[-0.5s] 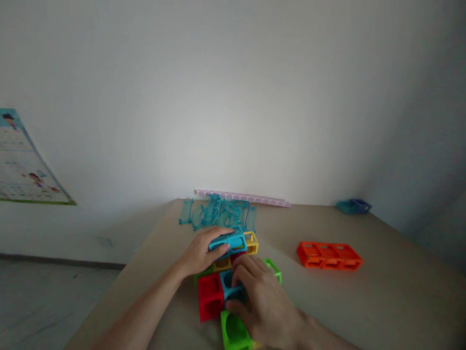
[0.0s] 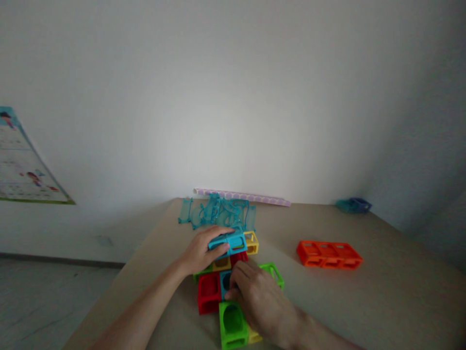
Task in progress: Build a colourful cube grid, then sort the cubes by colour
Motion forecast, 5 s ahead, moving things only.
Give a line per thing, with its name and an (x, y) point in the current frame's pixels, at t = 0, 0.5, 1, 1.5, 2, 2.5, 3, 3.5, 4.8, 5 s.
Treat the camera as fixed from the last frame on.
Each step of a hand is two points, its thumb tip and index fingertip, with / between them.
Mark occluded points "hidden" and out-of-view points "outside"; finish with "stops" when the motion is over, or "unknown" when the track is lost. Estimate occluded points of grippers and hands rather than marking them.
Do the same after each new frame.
pair of joined blue cubes: (227, 243) (228, 243) (230, 250) (229, 249) (217, 247) (215, 248) (216, 248) (215, 253) (214, 261) (213, 260)
blue cube: (227, 285) (228, 282) (231, 283) (238, 272) (256, 251) (249, 248) (249, 246) (248, 248) stops
green cube: (272, 276) (271, 273) (274, 273) (271, 267) stops
left hand: (229, 245)/(234, 231) (229, 246)/(235, 230) (219, 298)/(234, 244) (226, 283)/(234, 244) (218, 248)/(222, 236) (217, 256)/(223, 238) (217, 255)/(222, 229) (195, 257)/(224, 228) (190, 259)/(224, 243) (187, 256)/(223, 242)
right hand: (230, 292)/(232, 293) (226, 298)/(231, 292) (232, 290)/(235, 295) (250, 267)/(248, 276) (268, 251)/(260, 257) (253, 256)/(253, 258) (246, 260)/(250, 263) (246, 260)/(253, 267) (250, 270)/(248, 248) (249, 270)/(248, 249)

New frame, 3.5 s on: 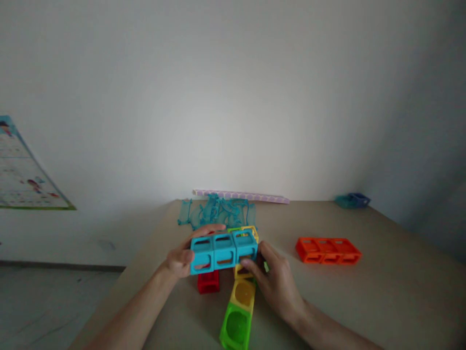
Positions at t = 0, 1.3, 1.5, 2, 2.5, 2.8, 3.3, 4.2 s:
pair of joined blue cubes: (213, 253) (213, 261) (213, 260) (216, 266) (189, 233) (198, 237) (223, 253) (231, 240)
blue cube: (246, 247) (245, 249) (246, 250) (250, 255) (220, 217) (230, 227) (256, 265) (264, 253)
yellow cube: (243, 271) (243, 273) (243, 273) (245, 267) (246, 262) (246, 261) (247, 265) (248, 272)
left hand: (193, 257)/(222, 228) (188, 259)/(223, 242) (186, 256)/(221, 241) (185, 278)/(226, 250) (160, 227)/(193, 217) (171, 228)/(206, 217) (195, 231)/(220, 234) (241, 275)/(239, 235)
right hand: (245, 259)/(252, 265) (249, 268)/(247, 247) (249, 269)/(247, 248) (249, 274)/(250, 250) (252, 272)/(246, 252) (248, 272)/(245, 242) (243, 281)/(248, 246) (248, 262)/(254, 238)

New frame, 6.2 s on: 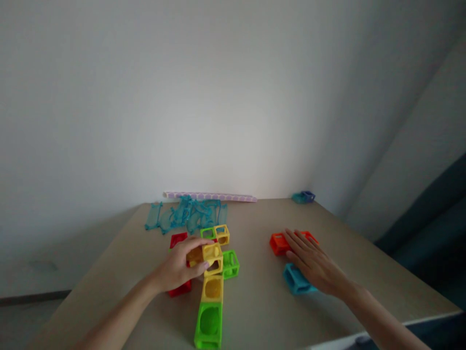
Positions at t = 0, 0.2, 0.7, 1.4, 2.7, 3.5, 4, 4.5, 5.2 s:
blue cube: (326, 270) (329, 271) (338, 273) stops
red cube: (178, 240) (178, 240) (178, 240) (178, 240) (178, 240) (175, 239) (175, 239) (175, 236) (180, 228)
yellow cube: (213, 258) (212, 258) (213, 258) (216, 243) (228, 235) (221, 233) stops
left hand: (208, 263)/(213, 244) (208, 263)/(212, 243) (198, 246)/(204, 241) (200, 258)/(207, 244) (167, 232)/(175, 228) (177, 235)/(179, 239) (177, 235)/(179, 240) (175, 234)/(177, 234) (177, 225)/(182, 223)
right hand: (290, 254)/(284, 234) (298, 256)/(291, 235) (230, 267)/(224, 234) (218, 244)/(218, 233) (228, 240)/(223, 231) (208, 283)/(205, 278) (207, 280)/(210, 280) stops

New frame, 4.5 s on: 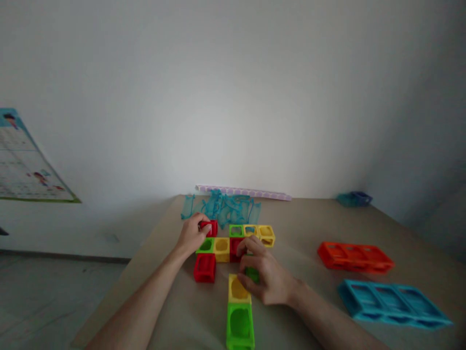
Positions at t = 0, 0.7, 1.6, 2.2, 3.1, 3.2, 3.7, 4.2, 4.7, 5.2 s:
red cube: (205, 268) (205, 268) (200, 266) (239, 240) (238, 233) (236, 230) (234, 232) (233, 233) (235, 227) (231, 225)
red cube: (209, 228) (216, 223) (214, 225) (212, 216) (219, 237) (218, 236) (216, 242) (216, 243) (217, 236) (213, 234)
left hand: (208, 226)/(210, 226) (211, 218)/(215, 216) (211, 218)/(211, 224) (203, 216)/(206, 213) (229, 246)/(227, 222) (227, 243)/(225, 221) (220, 236)/(217, 232) (220, 235)/(216, 236) (230, 245)/(224, 223) (226, 238)/(221, 222)
right hand: (241, 276)/(244, 277) (242, 276)/(242, 276) (208, 271)/(211, 268) (250, 233)/(248, 234) (248, 227)/(239, 224) (247, 231)/(239, 220) (237, 239)/(238, 221) (237, 240)/(238, 222) (239, 234)/(240, 220) (242, 230)/(240, 223)

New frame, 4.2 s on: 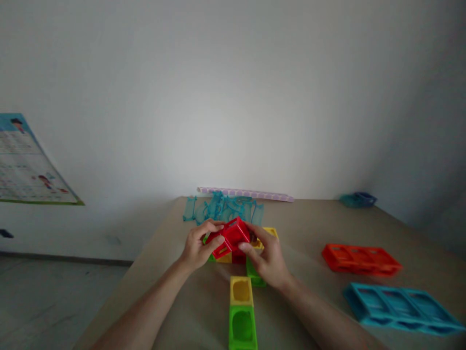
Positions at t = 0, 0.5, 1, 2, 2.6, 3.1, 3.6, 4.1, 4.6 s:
red cube: (237, 234) (238, 228) (234, 226) (240, 246) (236, 245) (232, 242) (229, 242) (229, 243) (227, 235)
red cube: (219, 245) (220, 238) (216, 236) (219, 249) (215, 247) (212, 244) (208, 243) (209, 244) (207, 240)
green cube: (256, 273) (256, 273) (256, 273) (256, 273) (268, 284) (275, 283) (284, 286) (293, 270) (293, 270)
joined green and yellow cubes: (242, 307) (242, 307) (242, 307) (242, 307) (244, 305) (248, 296) (250, 297) (263, 267) (255, 256)
left hand: (222, 237)/(218, 238) (232, 247)/(226, 225) (229, 240)/(224, 224) (231, 254)/(229, 242) (228, 249)/(225, 241) (223, 244)/(222, 238) (215, 242)/(218, 238) (217, 242)/(219, 238) (215, 235)/(219, 236)
right hand: (240, 243)/(241, 224) (241, 235)/(243, 221) (245, 232)/(242, 225) (237, 260)/(235, 227) (244, 257)/(239, 224) (252, 252)/(242, 228) (253, 274)/(248, 272) (272, 258)/(276, 258) (250, 254)/(246, 248)

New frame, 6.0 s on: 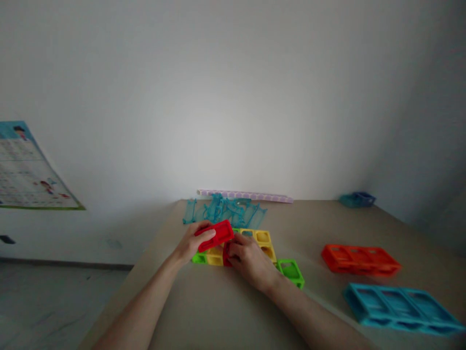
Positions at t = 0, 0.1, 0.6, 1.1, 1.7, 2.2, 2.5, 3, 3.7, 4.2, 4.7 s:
red cube: (229, 255) (229, 254) (228, 255) (228, 255) (230, 257) (232, 256) (231, 257) (237, 260) (245, 230) stops
left hand: (215, 231)/(212, 237) (215, 231)/(212, 237) (215, 229)/(212, 236) (215, 230)/(212, 236) (214, 230)/(212, 235) (214, 229)/(214, 233) (214, 228)/(214, 233) (213, 227)/(215, 230) (215, 241)/(211, 222) (219, 245)/(213, 224) (216, 238)/(212, 213)
right hand: (230, 255)/(231, 262) (230, 255)/(231, 262) (230, 256)/(231, 263) (232, 257)/(233, 264) (230, 254)/(232, 257) (232, 249)/(233, 250) (234, 248)/(234, 250) (239, 244)/(242, 248) (254, 228)/(248, 215) (248, 223)/(245, 212) (241, 236)/(251, 211)

